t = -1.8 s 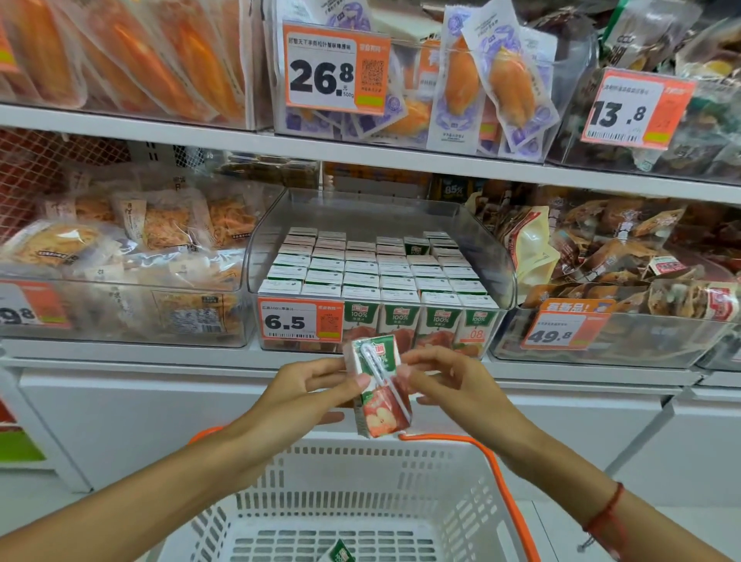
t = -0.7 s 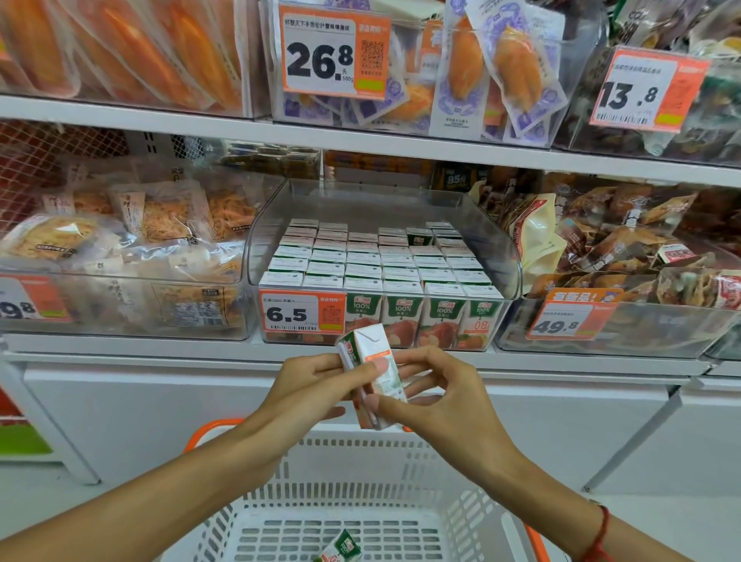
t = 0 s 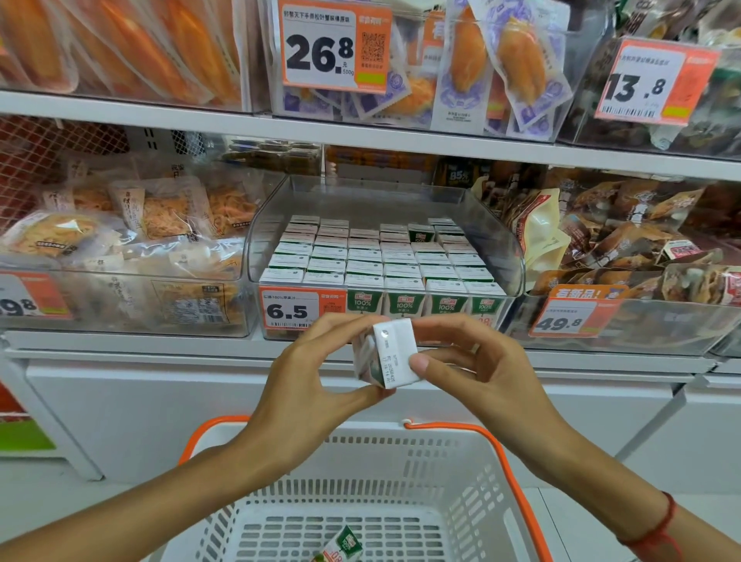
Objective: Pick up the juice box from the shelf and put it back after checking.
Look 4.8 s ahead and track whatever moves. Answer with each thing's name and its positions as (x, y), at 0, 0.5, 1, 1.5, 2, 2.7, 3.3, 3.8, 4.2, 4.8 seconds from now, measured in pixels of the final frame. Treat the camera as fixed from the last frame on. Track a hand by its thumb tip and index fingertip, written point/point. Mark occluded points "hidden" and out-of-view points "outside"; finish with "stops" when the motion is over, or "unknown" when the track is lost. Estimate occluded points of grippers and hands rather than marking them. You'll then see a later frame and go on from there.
apple juice box: (387, 353) (381, 371) (391, 390) (377, 360) (387, 352) (397, 350) (395, 295) (421, 205) (432, 215) (426, 235)
left hand: (392, 387)/(389, 316) (386, 363)/(367, 302) (373, 352)/(387, 372) (381, 353)/(362, 329) (381, 348)/(377, 336) (399, 380)/(386, 335) (377, 291)/(373, 267) (421, 205)/(406, 180) (433, 218)/(439, 194) (425, 240)/(425, 230)
right hand: (418, 365)/(408, 328) (405, 393)/(394, 318) (406, 372)/(385, 366) (401, 361)/(383, 367) (377, 399)/(401, 343) (419, 380)/(413, 332) (448, 328)/(433, 302) (462, 295)/(456, 291) (458, 293)/(454, 291) (463, 301)/(456, 290)

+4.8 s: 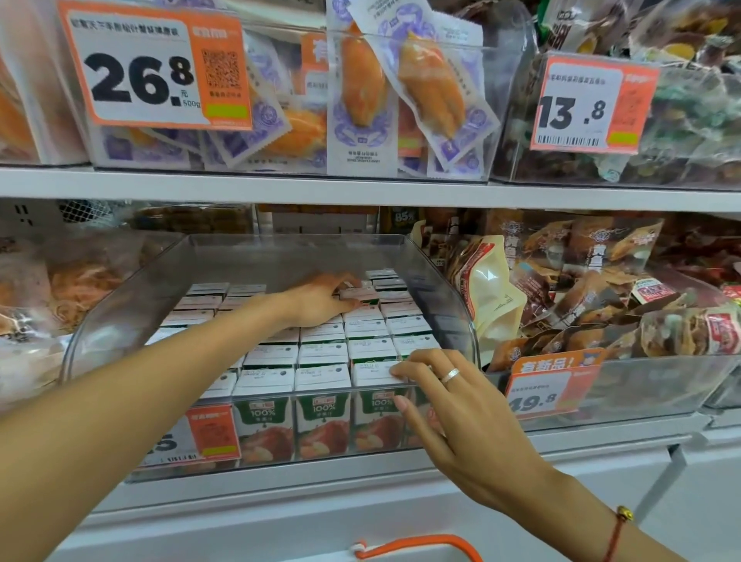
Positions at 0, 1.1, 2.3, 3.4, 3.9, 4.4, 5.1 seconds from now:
orange juice box: hidden (355, 285) outside outside (229, 560) outside outside
left hand: (359, 301)/(360, 287) (357, 279)/(357, 269) (207, 533)/(242, 492) outside/(270, 514) (221, 544)/(260, 497) (251, 560)/(269, 502) (250, 537)/(274, 546)
right hand: (400, 395)/(394, 374) (397, 406)/(395, 373) (279, 517)/(255, 556) (278, 559)/(288, 555) outside/(253, 541) outside/(279, 535) outside/(284, 533)

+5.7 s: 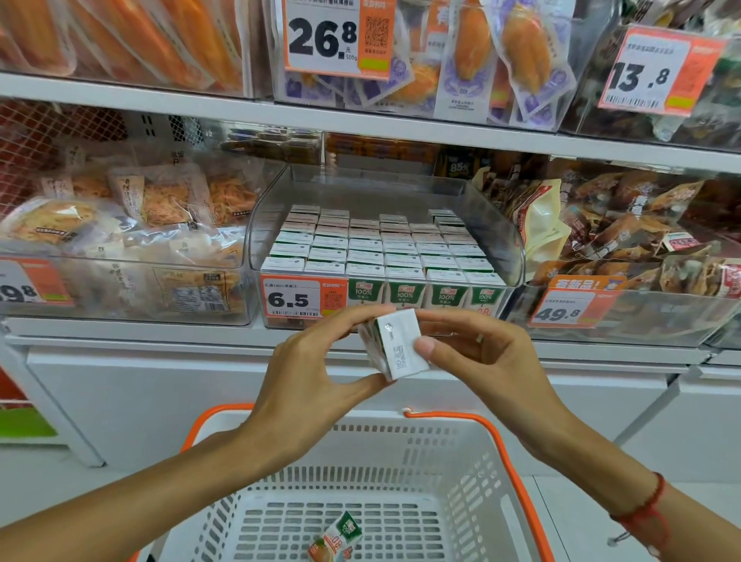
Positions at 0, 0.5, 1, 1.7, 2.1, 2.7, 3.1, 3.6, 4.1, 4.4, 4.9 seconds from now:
orange juice box: (394, 344) (389, 363) (391, 375) (411, 334) (418, 241) (426, 198) (422, 217) stops
orange juice box: (484, 297) (484, 297) (484, 297) (484, 297) (484, 297) (484, 297) (484, 297) (484, 297) (484, 297) (482, 306) (487, 281)
left hand: (397, 375)/(396, 304) (381, 333)/(384, 341) (378, 353)/(391, 393) (382, 324)/(383, 312) (401, 238)/(405, 243) (430, 200)/(431, 171) (426, 224)/(425, 210) (413, 219)/(423, 213) (493, 276)/(492, 275) (483, 287)/(473, 275) (493, 268)/(483, 253)
right hand: (425, 348)/(411, 316) (408, 354)/(394, 320) (414, 353)/(396, 350) (403, 370)/(413, 312) (458, 263)/(450, 230) (510, 237)/(510, 215) (510, 237)/(508, 220) (514, 238)/(508, 223) (515, 255)/(514, 227) (549, 301)/(560, 262) (542, 326)/(561, 264)

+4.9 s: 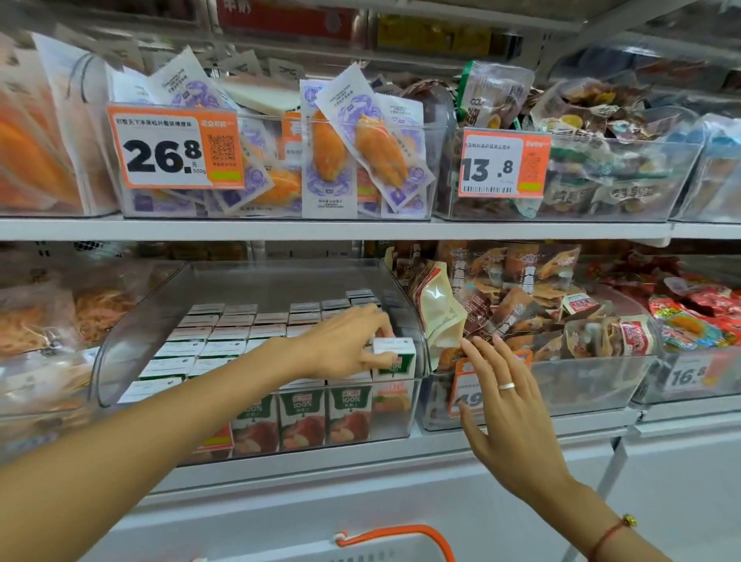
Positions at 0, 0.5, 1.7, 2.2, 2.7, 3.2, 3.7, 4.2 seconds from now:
orange juice box: (393, 374) (351, 362) (255, 514) (235, 516) (252, 495) (261, 515) (271, 524) (268, 506)
left hand: (398, 358)/(388, 341) (325, 317)/(333, 317) (237, 507)/(251, 486) (246, 497)/(241, 497) (243, 484)/(271, 467) (255, 499)/(265, 499) (261, 508)/(275, 473) (259, 536)/(266, 472)
right hand: (463, 413)/(466, 344) (379, 375)/(374, 336) (267, 542)/(284, 475) outside/(249, 493) (267, 523)/(275, 487) outside/(294, 514) (294, 494)/(289, 454) (296, 521)/(293, 469)

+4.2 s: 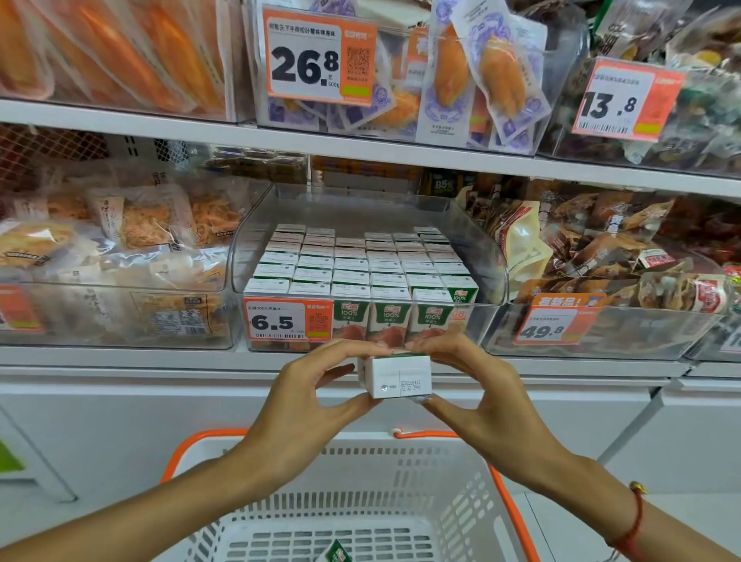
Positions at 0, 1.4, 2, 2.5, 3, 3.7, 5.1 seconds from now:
orange juice box: (396, 374) (387, 402) (404, 352) (392, 359) (478, 257) (474, 309) (466, 320)
orange juice box: (461, 297) (461, 297) (461, 297) (461, 297) hidden hidden (472, 261)
left hand: (383, 397)/(390, 352) (377, 381)/(388, 411) (362, 336)/(375, 331) (371, 359)/(383, 352) (464, 248)/(466, 233) (484, 301)/(488, 283) (475, 251)/(470, 242)
right hand: (412, 390)/(412, 352) (398, 371)/(381, 404) (400, 369)/(408, 346) (398, 374)/(405, 329) (489, 293)/(501, 262) (507, 326)/(512, 277) (508, 325)/(511, 277)

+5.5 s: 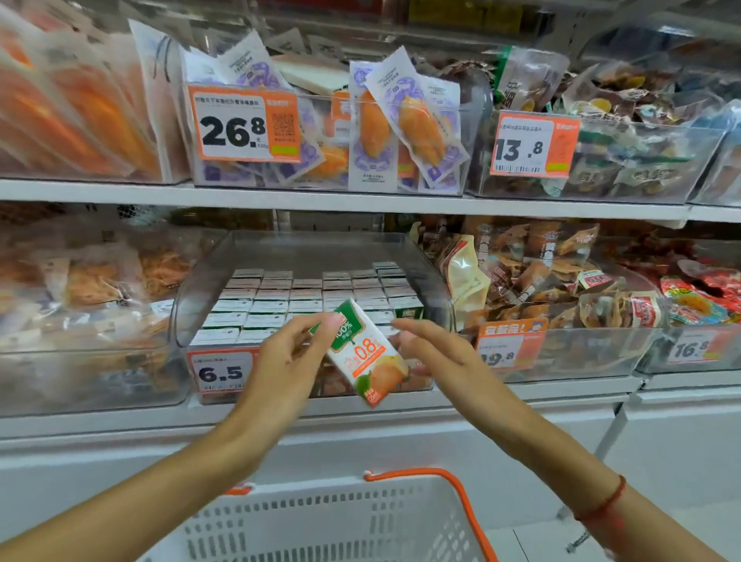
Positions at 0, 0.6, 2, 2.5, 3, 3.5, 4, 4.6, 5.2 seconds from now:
orange juice box: (362, 353) (309, 437) (306, 421) (308, 423) (301, 423) (313, 440) (307, 401) (344, 361) (409, 307)
left hand: (334, 316)/(345, 315) (297, 424)/(306, 414) (311, 437)/(315, 393) (299, 440)/(307, 383) (297, 413)/(295, 364) (295, 418)/(317, 441) (304, 407)/(288, 363) (334, 348)/(347, 352) (412, 312)/(415, 282)
right hand: (399, 332)/(381, 324) (316, 447)/(311, 430) (322, 413)/(314, 381) (325, 453)/(326, 397) (326, 433)/(330, 363) (327, 411)/(320, 422) (319, 422)/(314, 410) (375, 393)/(359, 352) (449, 349)/(451, 304)

